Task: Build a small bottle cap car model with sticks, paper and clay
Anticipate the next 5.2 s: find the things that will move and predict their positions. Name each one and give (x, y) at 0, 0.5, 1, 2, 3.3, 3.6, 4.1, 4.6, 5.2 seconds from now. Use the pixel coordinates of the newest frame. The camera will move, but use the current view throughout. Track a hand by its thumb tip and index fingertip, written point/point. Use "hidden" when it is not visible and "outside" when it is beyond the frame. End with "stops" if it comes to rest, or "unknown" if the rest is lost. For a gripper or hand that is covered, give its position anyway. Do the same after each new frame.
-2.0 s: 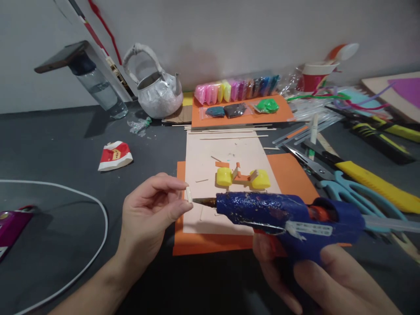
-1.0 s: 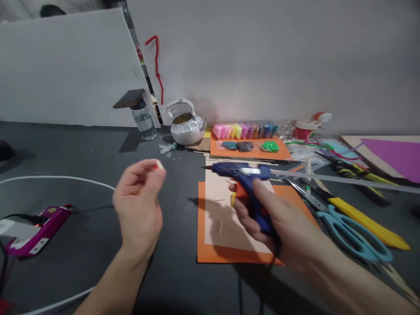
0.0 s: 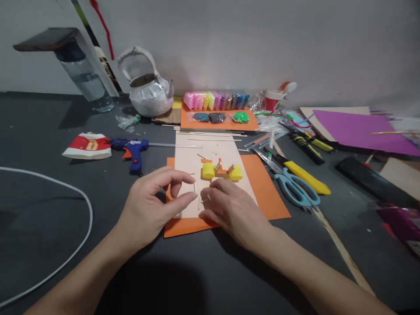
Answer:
short wooden stick piece: (195, 187) (198, 196) (202, 202) stops
short wooden stick piece: (199, 204) (203, 197) (206, 197) (205, 194) stops
left hand: (190, 191)/(193, 184) (196, 197)/(197, 196) (197, 202)/(199, 203) (201, 199)/(201, 207) (201, 197)/(205, 202) (202, 197)/(203, 206) (198, 199)/(201, 201) (202, 194)/(201, 204) (200, 196)/(203, 200)
right hand: (204, 208)/(205, 206) (201, 202)/(203, 202) (209, 201)/(205, 203) (207, 199)/(208, 204) (210, 196)/(209, 207) (208, 199)/(208, 206) (208, 201)/(208, 206) (208, 198)/(207, 205) (210, 197)/(208, 207)

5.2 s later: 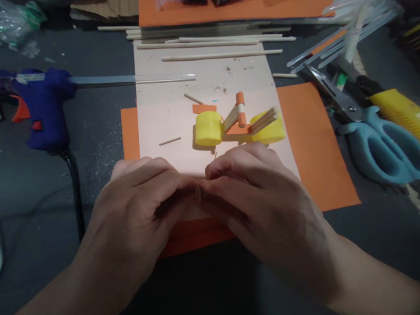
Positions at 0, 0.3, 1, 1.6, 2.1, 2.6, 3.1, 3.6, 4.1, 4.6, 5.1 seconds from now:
short wooden stick piece: (198, 192) (198, 193) (193, 187) (197, 189) (199, 217) (195, 204) (204, 207) (205, 207) (185, 201) stops
short wooden stick piece: (199, 194) (200, 195) (196, 190) (200, 192) (201, 223) (199, 207) (206, 211) (208, 212) (189, 202) stops
left hand: (191, 186)/(198, 191) (191, 186)/(202, 190) (176, 185)/(183, 188) (175, 185)/(181, 186) (195, 213)/(206, 232) (195, 210)/(197, 230) (191, 218)/(209, 218) (191, 214)/(208, 229) (170, 176)/(170, 161) (161, 185)/(161, 190) (98, 169)/(105, 192)
right hand: (210, 187)/(207, 202) (209, 187)/(207, 202) (205, 191)/(199, 192) (207, 195)/(204, 196) (214, 231)/(210, 235) (210, 225)/(204, 223) (227, 215)/(217, 227) (229, 215)/(221, 226) (216, 203)/(217, 217) (217, 188)/(217, 200) (216, 181)/(211, 186)

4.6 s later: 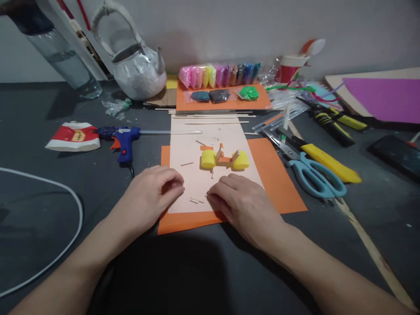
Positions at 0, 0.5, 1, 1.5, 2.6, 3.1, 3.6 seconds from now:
blue hot glue gun: (125, 139) (125, 139) (125, 139) (121, 138) (299, 159) (340, 176) hidden
short wooden stick piece: (194, 201) (194, 201) (194, 201) (194, 201) (194, 201) (197, 216) (197, 214)
short wooden stick piece: (198, 200) (198, 200) (198, 200) (198, 200) (198, 200) (198, 214) (198, 213)
left hand: (182, 186)/(181, 190) (168, 168)/(167, 178) (67, 122)/(45, 102) (130, 151)/(123, 160) (183, 188)/(165, 195) (198, 220)/(191, 219) (192, 215)/(187, 222)
right hand: (214, 192)/(214, 202) (212, 185)/(210, 190) (212, 192)/(212, 203) (215, 190)/(214, 199) (291, 185)/(250, 169) (367, 207)/(270, 176) unknown

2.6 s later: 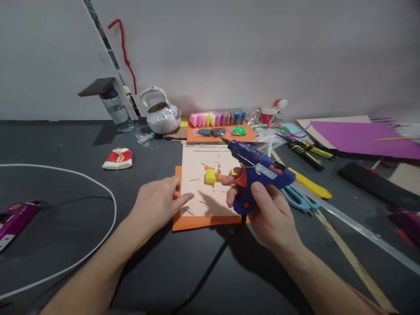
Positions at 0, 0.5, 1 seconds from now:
blue hot glue gun: (257, 171) (272, 177) hidden
short wooden stick piece: (186, 209) (206, 215) (210, 213)
short wooden stick piece: (188, 208) (208, 213) (211, 213)
left hand: (193, 194)/(180, 199) (203, 220)/(198, 220) (199, 218)/(195, 224)
right hand: (251, 182)/(233, 176) (272, 185)/(243, 179) unknown

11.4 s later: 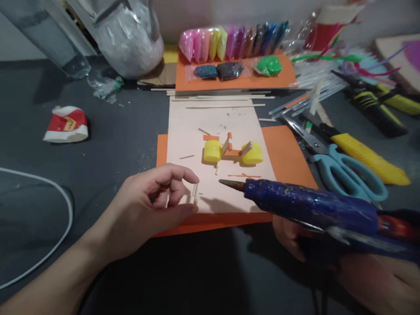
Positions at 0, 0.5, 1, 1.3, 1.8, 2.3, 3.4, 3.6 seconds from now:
short wooden stick piece: (195, 193) (59, 150) outside (166, 199) (185, 195) (197, 202) (201, 202) (201, 202)
short wooden stick piece: (197, 194) (62, 149) outside (168, 199) (187, 195) (199, 202) (203, 203) (203, 203)
short wooden stick piece: (201, 194) (201, 194) (201, 194) (201, 194) (198, 195) (210, 196) (205, 202) (205, 202)

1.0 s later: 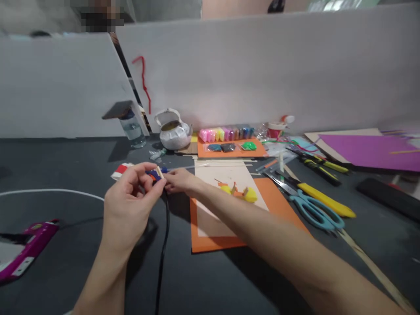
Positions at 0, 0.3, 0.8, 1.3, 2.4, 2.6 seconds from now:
short wooden stick piece: (159, 172) (208, 216) (211, 224) (219, 231) (222, 230) (222, 230)
short wooden stick piece: (161, 172) (209, 216) (212, 224) (220, 231) stops
short wooden stick piece: (220, 222) (220, 222) (219, 225) (227, 226) (225, 230) (225, 230)
left hand: (162, 179)/(156, 168) (206, 221)/(204, 212) (211, 230)/(209, 225) (218, 236)/(216, 230) (225, 232)/(223, 234) (225, 233)/(223, 236)

